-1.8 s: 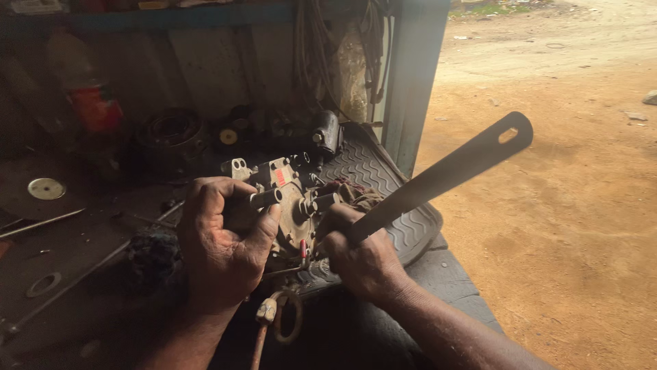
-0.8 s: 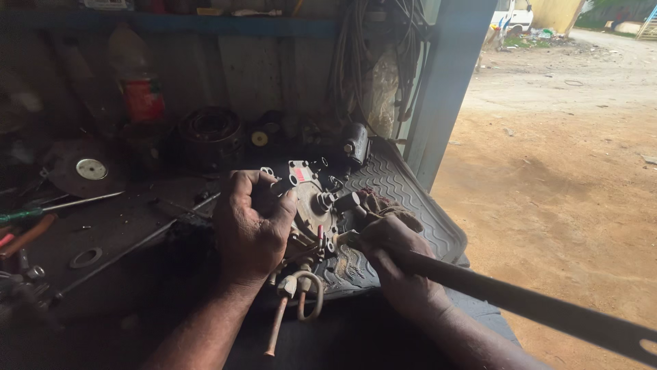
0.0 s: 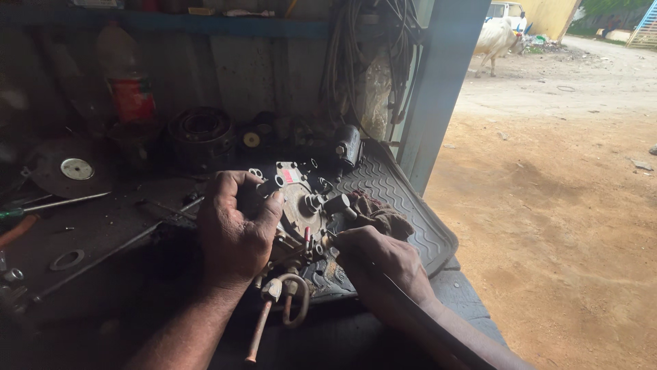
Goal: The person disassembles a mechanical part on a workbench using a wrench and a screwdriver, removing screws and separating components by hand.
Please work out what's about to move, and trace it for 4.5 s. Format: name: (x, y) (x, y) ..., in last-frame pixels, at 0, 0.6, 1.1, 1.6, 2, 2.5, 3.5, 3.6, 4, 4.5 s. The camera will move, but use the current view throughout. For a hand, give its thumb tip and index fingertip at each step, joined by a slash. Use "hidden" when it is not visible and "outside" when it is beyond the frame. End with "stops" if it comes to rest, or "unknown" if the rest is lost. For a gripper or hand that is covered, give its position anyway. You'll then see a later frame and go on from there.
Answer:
metal regulator assembly with copper pipe: (296, 214) (293, 213) (295, 211) (324, 216) (329, 214) (325, 213) (282, 209) stops
long flat metal blade with a slot hole: (426, 324) (380, 323) (457, 313) (483, 230) (482, 236) (481, 218) (407, 142) (383, 123) hidden hidden
dirty brown rag: (382, 217) (382, 217) (382, 217) (382, 217) (382, 217) (382, 217) (382, 217) (382, 217) (382, 217) (353, 229)
left hand: (277, 196)/(259, 187) (274, 195)/(257, 186) (275, 195)/(258, 185) (330, 226)/(315, 210) (332, 229)/(315, 211) (328, 230)/(312, 210) (253, 187)/(243, 182) (253, 191)/(243, 182) (251, 186)/(243, 182) (256, 184)/(244, 179)
right hand: (344, 256)/(343, 240) (347, 279)/(339, 261) (357, 249)/(356, 245) (354, 240)/(354, 229) (355, 239)/(355, 234) (365, 238)/(358, 237) (359, 171)/(375, 206) (341, 147)/(356, 172) (350, 190)/(356, 190) (336, 200)/(343, 202)

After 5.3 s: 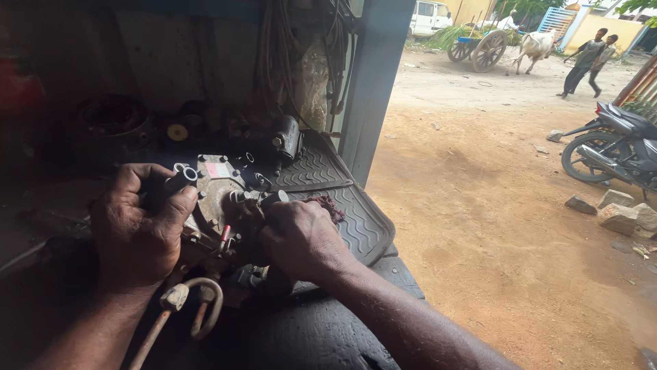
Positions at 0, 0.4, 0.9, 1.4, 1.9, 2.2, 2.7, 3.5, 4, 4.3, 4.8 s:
metal regulator assembly with copper pipe: (219, 214) (217, 215) (214, 217) (214, 218) (199, 212) (207, 220) (197, 220) stops
dirty brown rag: (257, 231) (312, 218) (257, 227) (259, 236) (256, 254) (343, 244) stops
small steel spanner: hidden hidden hidden hidden hidden (301, 233) (254, 222) (240, 212) (240, 213) (237, 223) (242, 216)
left hand: (187, 192)/(176, 189) (180, 192)/(168, 189) (177, 195)/(166, 193) (175, 193)/(164, 191) (154, 188)/(148, 191) (144, 197)/(142, 199) (138, 202)/(143, 205) (138, 201)/(139, 206) (142, 205)/(140, 211) (135, 203)/(134, 206) (137, 201)/(142, 213)
right hand: (266, 228)/(275, 234) (319, 187)/(313, 190) (279, 240)/(265, 226) (271, 254)/(269, 236) (264, 248)/(245, 244) (294, 239)/(285, 224) (255, 238)/(255, 230) (241, 216)/(242, 198) (243, 217)/(241, 198) (231, 233)/(231, 219) (244, 224)/(238, 219)

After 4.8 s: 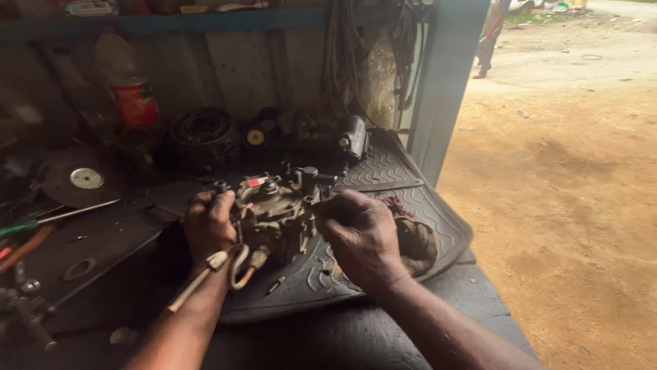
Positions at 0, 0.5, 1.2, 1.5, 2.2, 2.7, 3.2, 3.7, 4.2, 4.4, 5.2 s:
small steel spanner: (316, 209) (344, 202) (325, 197) (338, 192) (346, 199) (334, 207) (322, 216) (318, 212) (355, 195) (384, 186) (369, 201)
offset ring wrench: hidden hidden hidden hidden hidden hidden (170, 208) (170, 208) (170, 208) (170, 208) (160, 197)
left hand: (227, 192)/(231, 202) (235, 191)/(234, 198) (237, 189)/(234, 196) (235, 189)/(235, 197) (232, 189)/(234, 194) (229, 182)/(233, 184) (232, 178)/(244, 190) (230, 179)/(241, 187) (237, 179)/(244, 185) (231, 178)/(233, 186) (184, 214)/(185, 198)
right hand: (318, 216)/(313, 211) (357, 202)/(348, 201) (335, 206)/(326, 203) (348, 198)/(343, 192) (343, 199)/(337, 194) (322, 201)/(321, 199) (324, 218)/(309, 224) (327, 219)/(316, 221) (340, 182)/(342, 190) (374, 176)/(369, 175) (385, 205)/(380, 203)

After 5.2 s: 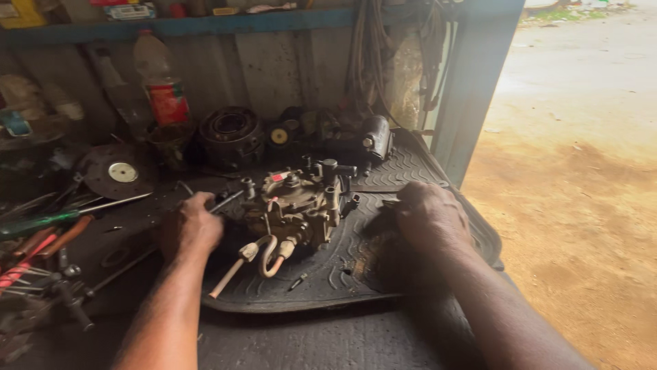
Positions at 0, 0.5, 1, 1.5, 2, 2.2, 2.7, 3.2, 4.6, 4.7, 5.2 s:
offset ring wrench: (189, 195) (267, 71) (400, 183) (354, 177) (341, 184) (320, 211) (377, 222) (402, 193) (344, 177) (327, 184) (323, 183)
left hand: (211, 212)/(212, 197) (231, 153)/(224, 138) (317, 238)/(307, 166) (323, 235)/(314, 193) (325, 227)/(313, 190) (322, 225)/(318, 188) (318, 213)/(314, 193) (310, 219)/(316, 199) (321, 227)/(315, 204) (320, 232)/(313, 205) (336, 228)/(319, 183)
right hand: (409, 209)/(403, 206) (374, 173)/(381, 163) (401, 148)/(380, 157) (344, 151)/(337, 163) (329, 172)/(334, 188) (307, 225)/(318, 224) (363, 204)/(364, 170) (372, 178)/(351, 173) (321, 174)/(328, 205) (321, 182)/(330, 208) (307, 187)/(313, 182)

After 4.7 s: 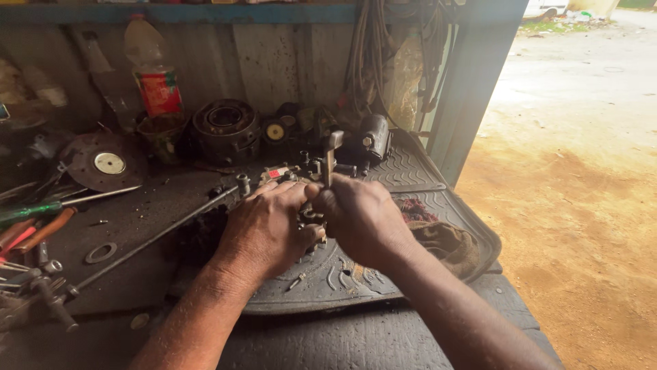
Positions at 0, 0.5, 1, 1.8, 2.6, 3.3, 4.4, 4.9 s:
offset ring wrench: (328, 180) (327, 179) (335, 184) (289, 290) (319, 263) (359, 159) (339, 146) (358, 159)
left hand: (317, 229)/(311, 201) (334, 226)/(319, 179) (327, 233)/(310, 195) (318, 221)/(313, 193) (319, 226)/(326, 186) (330, 236)/(328, 189) (339, 222)/(332, 175) (325, 228)/(330, 182)
right hand: (322, 178)/(329, 206) (311, 182)/(313, 177) (438, 26)/(339, 52) (235, 250)/(193, 201) (306, 283)/(303, 265) (371, 116)/(358, 135) (317, 170)/(335, 137) (344, 154)/(345, 150)

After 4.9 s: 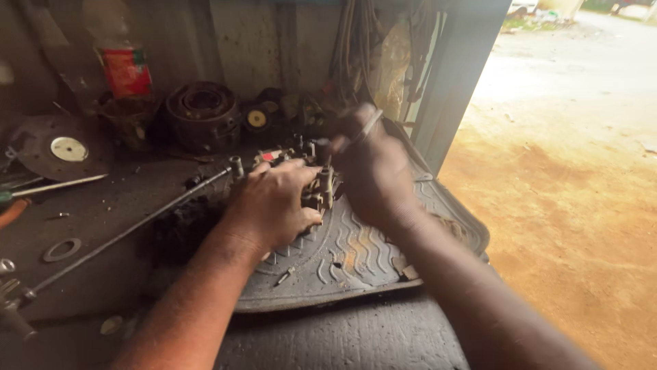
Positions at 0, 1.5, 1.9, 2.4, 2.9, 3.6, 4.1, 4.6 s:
metal regulator assembly with copper pipe: (286, 187) (290, 184) (293, 181) (291, 185) (297, 186) (304, 186) stops
offset ring wrench: (354, 146) (342, 165) (328, 171) (328, 237) (359, 168) (374, 164) (365, 165) (359, 164)
left hand: (319, 217)/(324, 169) (328, 202)/(319, 176) (320, 198)/(314, 181) (305, 207)/(314, 167) (296, 215)/(309, 176) (304, 217)/(315, 178) (318, 220)/(315, 179) (311, 223)/(320, 182)
right hand: (340, 140)/(341, 136) (336, 178)/(334, 171) (319, 195)/(317, 181) (314, 249)/(310, 247) (355, 144)/(349, 157) (368, 139)/(361, 150) (365, 137)/(358, 154) (357, 142)/(354, 155)

